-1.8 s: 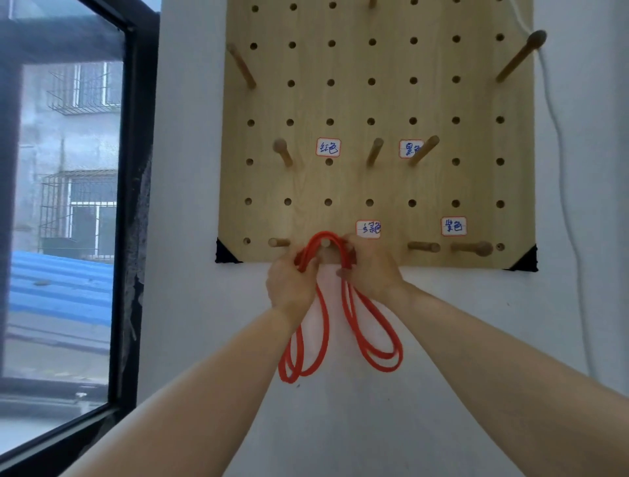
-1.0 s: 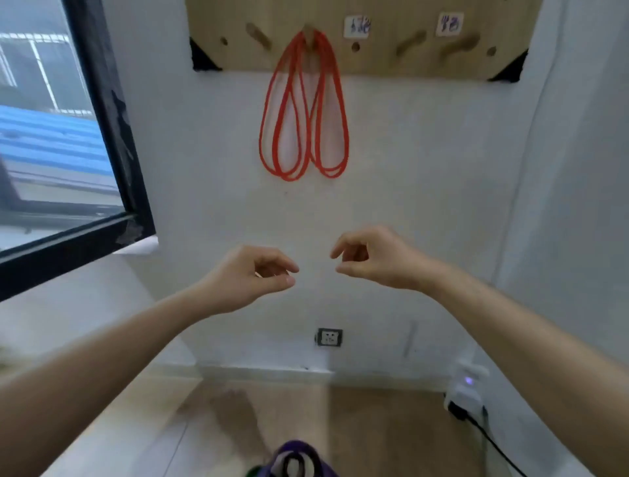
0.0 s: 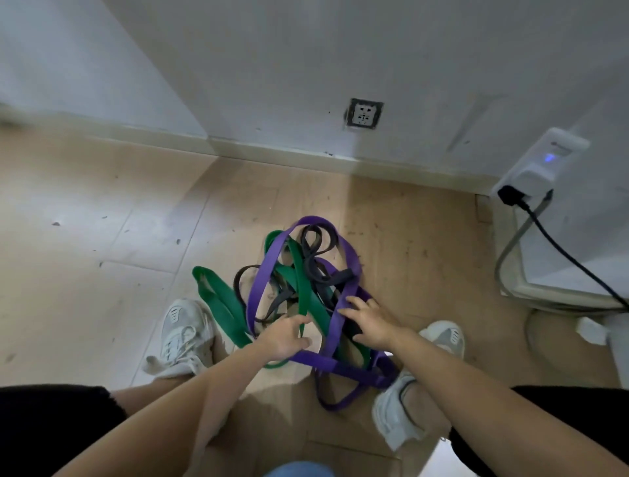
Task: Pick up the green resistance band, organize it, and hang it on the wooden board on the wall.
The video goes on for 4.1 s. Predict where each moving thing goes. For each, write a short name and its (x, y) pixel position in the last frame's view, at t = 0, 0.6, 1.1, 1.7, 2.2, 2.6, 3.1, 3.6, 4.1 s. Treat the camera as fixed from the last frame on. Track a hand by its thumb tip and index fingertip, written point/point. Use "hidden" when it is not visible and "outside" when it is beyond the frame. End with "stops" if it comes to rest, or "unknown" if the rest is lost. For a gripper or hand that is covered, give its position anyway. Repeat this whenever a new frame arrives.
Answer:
green resistance band: (290, 300) (288, 286) (279, 203) (315, 57) (309, 161) (328, 141) (342, 109) (309, 143) (307, 142)
left hand: (311, 340)/(310, 319) (309, 263)/(301, 251) (271, 85)/(258, 55) outside (284, 107)/(290, 116) (361, 85)/(364, 67) (379, 99)/(378, 85) (354, 48)/(355, 32) (347, 64)/(347, 25)
right hand: (357, 335)/(340, 308) (307, 273)/(302, 227) (323, 108)/(324, 124) outside (365, 82)/(366, 73) outside outside (457, 67)/(444, 32) (354, 58)/(351, 47)

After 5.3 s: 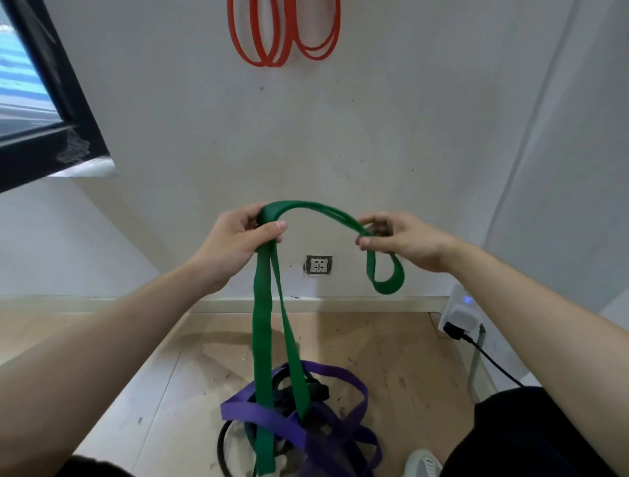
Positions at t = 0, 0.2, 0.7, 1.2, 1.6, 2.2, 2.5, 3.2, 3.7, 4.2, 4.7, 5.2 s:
green resistance band: (275, 285) (278, 284) (267, 297) (301, 291) (294, 297) (288, 300) (284, 300) (313, 271) (306, 277) (288, 318) (296, 297) (307, 288)
left hand: (283, 225)/(287, 221) (284, 203)/(292, 195) (285, 235)/(288, 216) (310, 302)/(306, 287) (288, 276)/(292, 263) (298, 227)/(308, 208) (286, 243)/(291, 217) (281, 280)/(280, 260) (275, 237)/(270, 221) (302, 258)/(300, 237) (305, 295)/(294, 277) (291, 268)/(287, 238)
right hand: (360, 243)/(354, 229) (337, 260)/(327, 244) (302, 213)/(296, 208) (349, 187)/(344, 192) (380, 256)/(375, 253) (307, 252)/(297, 232) (306, 214)/(312, 211) (381, 177)/(384, 189) (372, 279)/(375, 272) (304, 278)/(294, 249) (307, 225)/(301, 212) (364, 221)/(353, 214)

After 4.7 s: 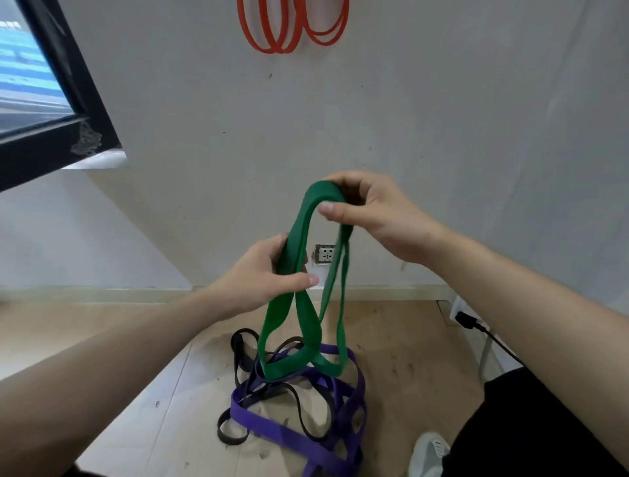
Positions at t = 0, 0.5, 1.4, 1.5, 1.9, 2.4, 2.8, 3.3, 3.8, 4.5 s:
green resistance band: (310, 280) (320, 273) (298, 308) (303, 309) (325, 286) (316, 308) (310, 317) (339, 296) (351, 287) (359, 282)
left hand: (319, 279)/(308, 262) (305, 252)/(299, 224) (307, 255)/(305, 219) (304, 263)/(304, 227) (304, 265)/(304, 246) (315, 257)/(317, 222) (318, 272)/(311, 226) (281, 291)/(283, 266) (289, 292)/(295, 284) (266, 262)/(276, 268)
right hand: (320, 209)/(314, 197) (376, 206)/(365, 199) (305, 249)/(302, 234) (302, 248)/(301, 233) (356, 202)/(347, 197) (348, 284)/(339, 268) (314, 270)/(309, 248) (345, 221)/(340, 212) (373, 204)/(364, 176) (392, 225)/(384, 213)

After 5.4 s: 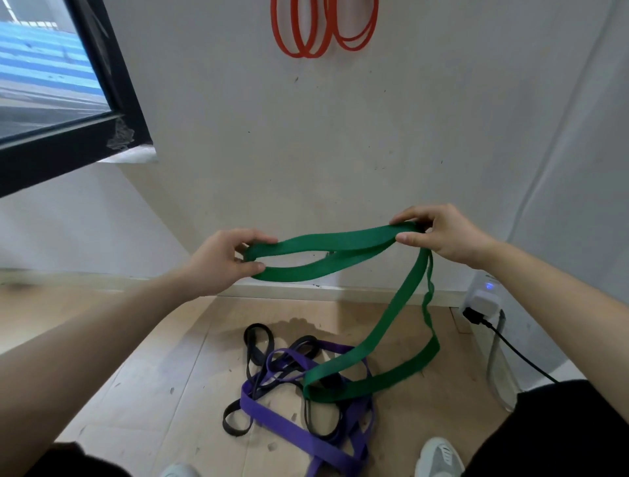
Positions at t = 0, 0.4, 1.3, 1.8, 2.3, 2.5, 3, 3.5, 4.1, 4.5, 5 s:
green resistance band: (369, 285) (370, 300) (326, 309) (305, 282) (316, 286) (321, 303) (313, 307) (299, 289) (298, 281) (314, 300) (317, 300)
left hand: (263, 266)/(276, 243) (275, 285)/(280, 264) (305, 233)/(308, 221) (224, 257)/(233, 237) (278, 298)/(282, 291) (300, 272)/(300, 265) (315, 261)/(311, 238) (274, 227)/(273, 214) (302, 238)/(298, 215) (306, 244)/(309, 217) (323, 251)/(324, 221)
right hand: (400, 237)/(392, 225) (381, 231)/(375, 219) (331, 287)/(327, 265) (346, 270)/(340, 246) (331, 212)/(327, 193) (329, 227)/(322, 205) (320, 266)/(307, 225) (316, 274)/(307, 240) (316, 215)/(310, 195) (328, 243)/(292, 202) (340, 228)/(322, 214)

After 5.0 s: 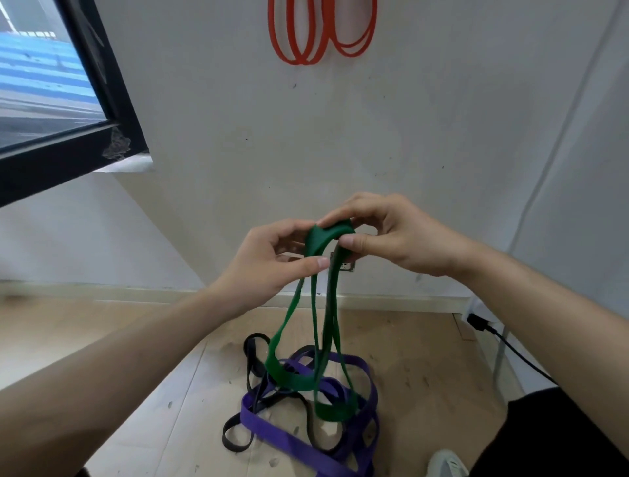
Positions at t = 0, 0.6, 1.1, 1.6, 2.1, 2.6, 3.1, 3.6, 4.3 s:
green resistance band: (319, 315) (339, 279) (334, 254) (314, 306) (318, 279) (348, 259) (318, 300) (327, 289) (319, 297)
left hand: (325, 262)/(325, 231) (349, 292)/(345, 264) (330, 266)/(328, 243) (332, 271)/(334, 246) (330, 282)/(329, 253) (339, 265)/(332, 251) (340, 272)/(338, 247) (336, 278)/(329, 246) (309, 279)/(319, 252)
right hand: (343, 239)/(324, 225) (390, 185)/(377, 165) (431, 215)/(418, 188) (339, 285)/(329, 230) (340, 239)/(336, 216) (397, 204)/(390, 189) (358, 294)/(336, 248) (341, 264)/(333, 246) (341, 271)/(331, 258)

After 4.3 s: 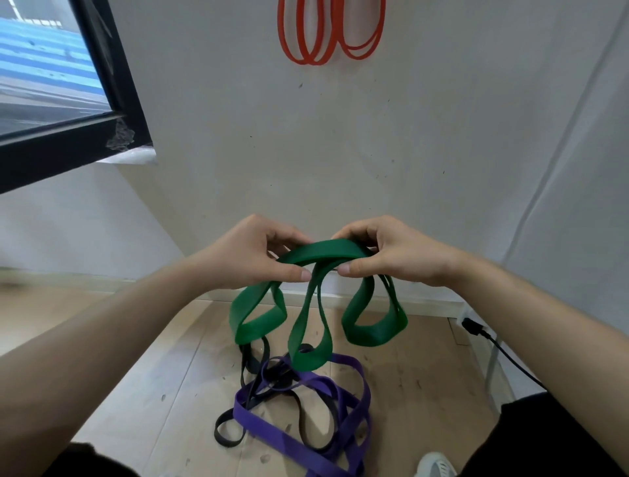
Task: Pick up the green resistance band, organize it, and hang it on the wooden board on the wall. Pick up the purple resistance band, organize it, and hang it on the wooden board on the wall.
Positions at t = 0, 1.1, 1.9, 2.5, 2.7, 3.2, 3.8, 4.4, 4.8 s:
green resistance band: (316, 295) (377, 165) outside outside outside stops
purple resistance band: (313, 418) (313, 418) (313, 418) (313, 418) (313, 418) (313, 418) (313, 418) (313, 410) (338, 404)
left hand: (308, 276)/(319, 249) (379, 52)/(386, 44) outside outside outside (352, 184)/(359, 175) (294, 449)/(299, 430) (321, 462)/(320, 443) (313, 362)/(318, 343)
right hand: (340, 269)/(330, 256) (443, 55)/(454, 33) outside outside outside (417, 169)/(417, 167) (344, 447)/(343, 431) (361, 459)/(359, 452) (356, 345)/(359, 340)

